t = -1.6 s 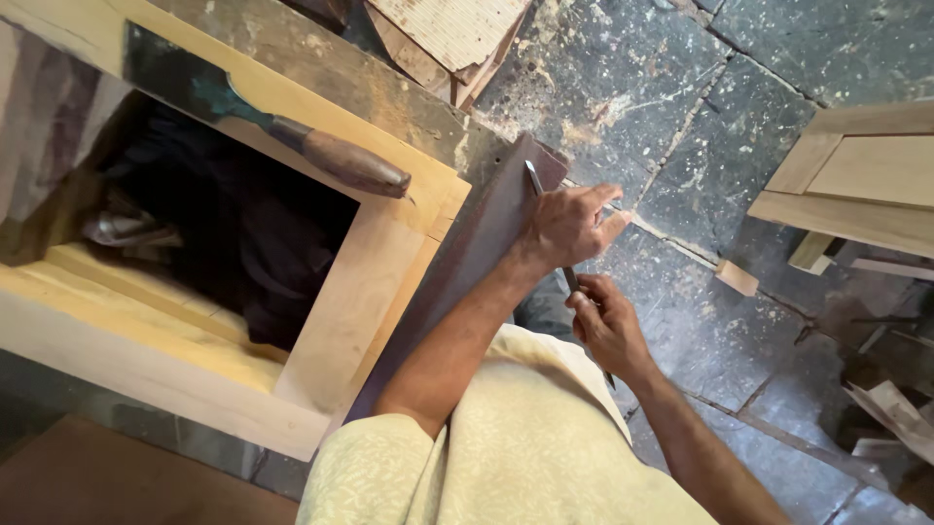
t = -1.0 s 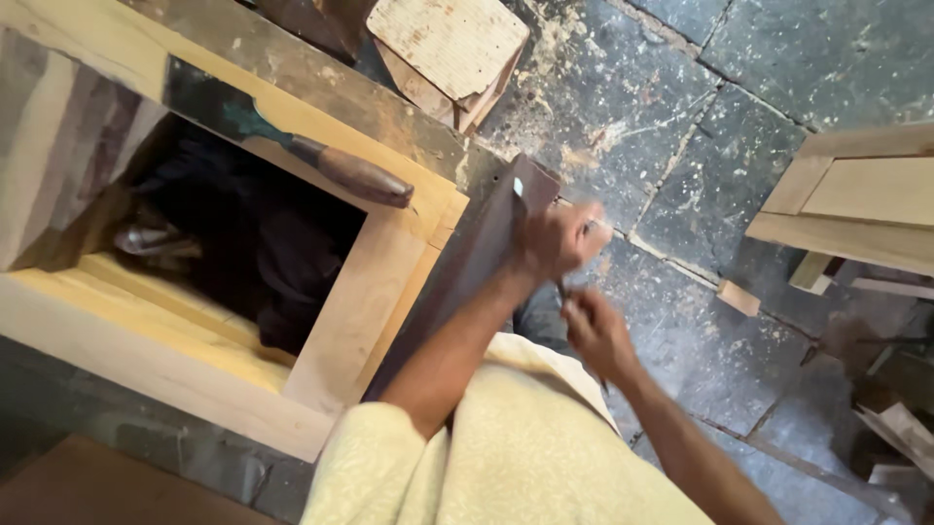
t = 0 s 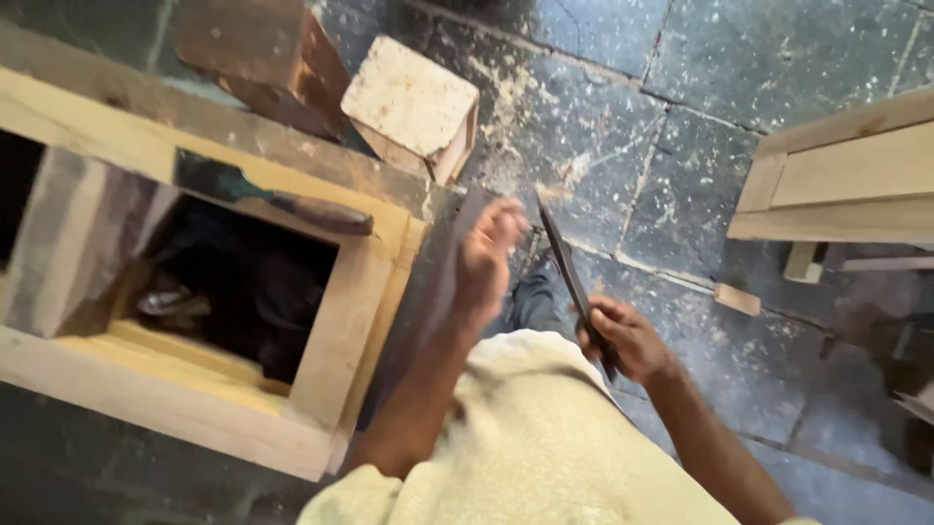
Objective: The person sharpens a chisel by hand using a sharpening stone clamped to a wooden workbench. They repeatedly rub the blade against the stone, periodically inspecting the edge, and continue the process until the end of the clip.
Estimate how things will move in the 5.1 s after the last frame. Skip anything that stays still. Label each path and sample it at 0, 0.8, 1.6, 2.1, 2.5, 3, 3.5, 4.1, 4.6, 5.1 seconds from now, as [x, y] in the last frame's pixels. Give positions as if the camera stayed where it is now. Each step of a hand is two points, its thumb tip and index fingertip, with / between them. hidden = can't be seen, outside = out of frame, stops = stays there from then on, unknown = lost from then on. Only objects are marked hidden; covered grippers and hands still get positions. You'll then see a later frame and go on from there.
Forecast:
narrow all-metal chisel: [575, 287] [608, 318] [574, 297] [542, 298] [547, 300] [544, 317] [582, 341] [646, 372] [663, 376] [618, 361]
left hand: [517, 210]/[528, 199] [593, 256]/[597, 227] [535, 265]/[530, 243] [562, 246]/[557, 225] [567, 237]/[561, 218] [558, 254]/[553, 237] [505, 264]/[505, 243] [621, 304]/[632, 289] [648, 312]/[660, 292] [579, 298]/[581, 271]
right hand: [597, 315]/[575, 311] [619, 334]/[589, 342] [584, 320]/[567, 309] [551, 313]/[547, 301] [549, 316]/[547, 281] [552, 337]/[550, 307] [599, 361]/[576, 348] [662, 375]/[631, 384] [671, 382]/[638, 390] [637, 369]/[604, 376]

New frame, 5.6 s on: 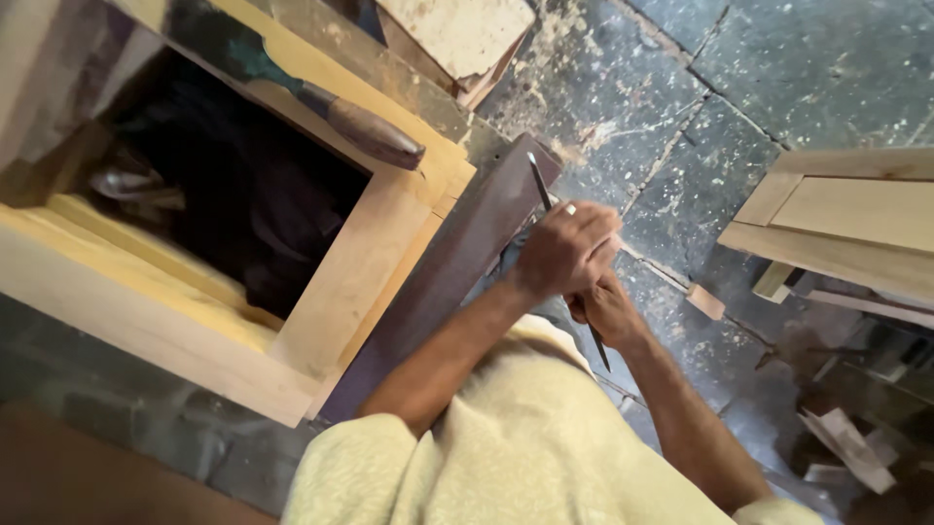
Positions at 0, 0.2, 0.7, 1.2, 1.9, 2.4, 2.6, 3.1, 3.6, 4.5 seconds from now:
narrow all-metal chisel: [568, 261] [565, 264] [570, 273] [569, 285] [647, 317] [697, 343] [702, 346] [711, 350] [688, 336] [594, 288]
left hand: [615, 240]/[616, 221] [619, 215]/[618, 188] [623, 217]/[620, 189] [623, 232]/[616, 207] [625, 237]/[640, 222] [717, 285]/[729, 253] [725, 289]/[737, 255] [737, 291]/[759, 262] [690, 266]/[706, 236] [621, 234]/[618, 212]
right hand: [581, 265]/[572, 292] [572, 268]/[556, 266] [570, 278]/[564, 252] [570, 288]/[565, 261] [665, 327]/[630, 319] [698, 348]/[657, 342] [700, 351]/[660, 345] [709, 355]/[666, 346] [694, 342]/[654, 324] [590, 281]/[581, 271]

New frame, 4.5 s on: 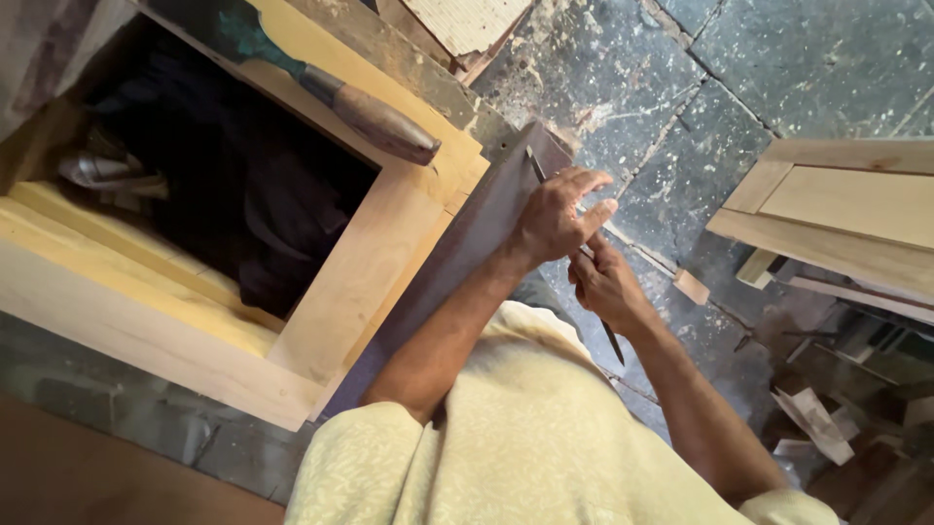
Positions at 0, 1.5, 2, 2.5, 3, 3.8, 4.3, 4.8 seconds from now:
narrow all-metal chisel: [575, 255] [682, 332] [671, 328] [622, 264] [538, 241] [571, 316] [569, 319] [568, 307]
left hand: [606, 199]/[603, 175] [684, 250]/[697, 219] [660, 249]/[664, 224] [529, 288]/[524, 268] [484, 315]/[481, 301] [463, 276]/[472, 259] [441, 274]/[468, 272] [467, 292]/[470, 272]
right hand: [571, 249]/[562, 239] [685, 327]/[640, 322] [671, 328]/[629, 318] [628, 283]/[626, 253] [548, 264]/[542, 235] [569, 316]/[572, 285] [569, 320]/[574, 289] [574, 306]/[591, 296]

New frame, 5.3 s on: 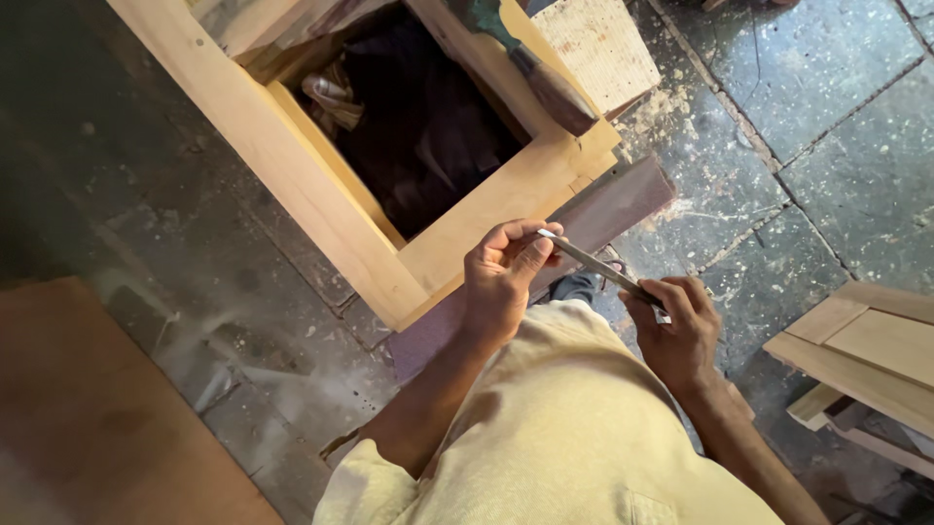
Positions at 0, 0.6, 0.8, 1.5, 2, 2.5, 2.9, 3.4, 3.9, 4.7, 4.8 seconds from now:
narrow all-metal chisel: [619, 280] [615, 287] [611, 293] [600, 293] [624, 288] [670, 272] [663, 277] [652, 272] [654, 264] [645, 272] [643, 276]
left hand: [541, 239]/[547, 227] [532, 238]/[544, 222] [536, 240]/[548, 227] [520, 239]/[519, 228] [539, 241]/[544, 230] [722, 285]/[720, 269] [746, 258]/[755, 211] [742, 249]/[737, 211] [742, 249]/[723, 214] [735, 251]/[720, 218] [736, 247]/[725, 212]
right hand: [627, 290]/[645, 283] [614, 303]/[632, 289] [608, 314]/[618, 294] [602, 313]/[607, 289] [622, 304]/[639, 292] [657, 305]/[664, 289] [660, 316]/[670, 287] [654, 324]/[651, 303] [647, 325]/[654, 295] [647, 308]/[651, 281] [649, 303]/[652, 279]

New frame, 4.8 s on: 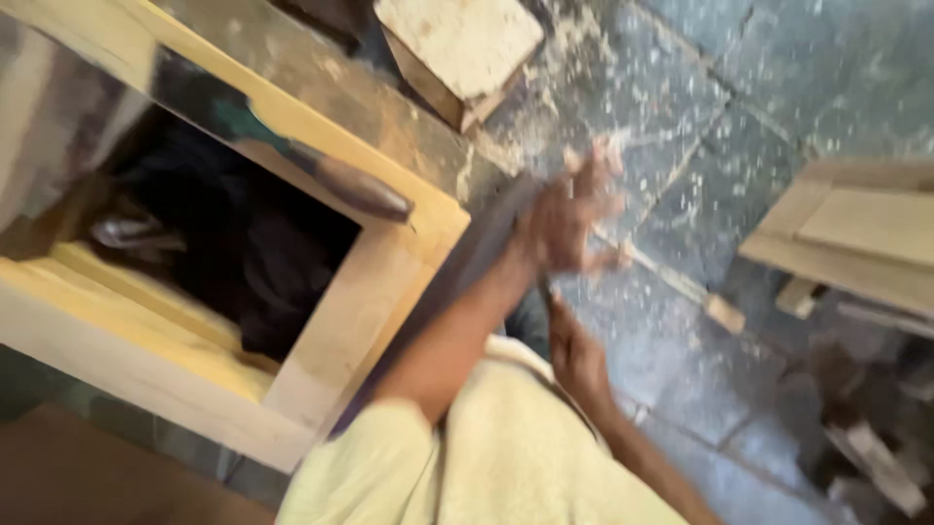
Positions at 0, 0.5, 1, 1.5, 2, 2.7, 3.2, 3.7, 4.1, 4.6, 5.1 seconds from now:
narrow all-metal chisel: [543, 283] [554, 255] [538, 288] [555, 252] [541, 298] [545, 288] [553, 258] [547, 289] [554, 257] [625, 298] [637, 317]
left hand: [630, 232]/[617, 180] [634, 225]/[616, 169] [619, 230]/[594, 190] [629, 215]/[610, 163] [620, 239]/[600, 190] [627, 231]/[612, 182] [629, 225]/[613, 165] [623, 228]/[606, 183] [635, 204]/[618, 148] [620, 211]/[630, 189] [629, 259]/[645, 234]
right hand: [560, 307]/[556, 280] [567, 319]/[565, 286] [555, 311]/[551, 277] [563, 311]/[560, 281] [569, 296]/[568, 265] [565, 312]/[561, 290] [564, 311]/[560, 283] [563, 308]/[560, 279] [560, 294]/[554, 274] [639, 327]/[605, 315] [638, 329]/[600, 320]

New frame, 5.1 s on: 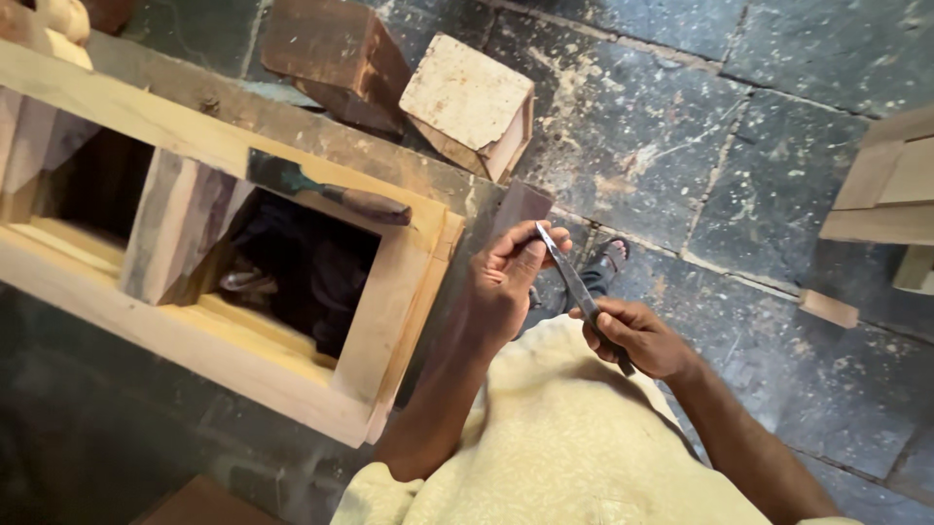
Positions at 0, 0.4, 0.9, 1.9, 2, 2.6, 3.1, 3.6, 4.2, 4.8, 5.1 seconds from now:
narrow all-metal chisel: [584, 299] [573, 293] [568, 291] [548, 331] [538, 335] [496, 296] [266, 333] [166, 290] [165, 261] hidden hidden
wide chisel with wooden handle: [328, 191] [328, 191] [328, 191] [328, 191] [328, 191] [328, 191] [328, 191] [324, 200] [615, 277] [590, 291] [592, 281]
left hand: [538, 243]/[550, 222] [520, 243]/[530, 223] [501, 252]/[506, 227] [452, 321]/[452, 308] [428, 332]/[422, 320] [292, 378]/[292, 369] [295, 348]/[309, 335] [180, 264]/[150, 253] [177, 267]/[153, 252] [606, 321]/[601, 311] [615, 254]/[602, 237]
right hand: [605, 316]/[574, 316] [595, 314]/[572, 306] [589, 313]/[580, 289] [572, 349]/[560, 343] [565, 350]/[552, 340] [504, 317]/[501, 301] [352, 352]/[319, 342] [361, 225]/[348, 193] [618, 318]/[625, 294] [623, 312]/[619, 293] [627, 316]/[625, 289]

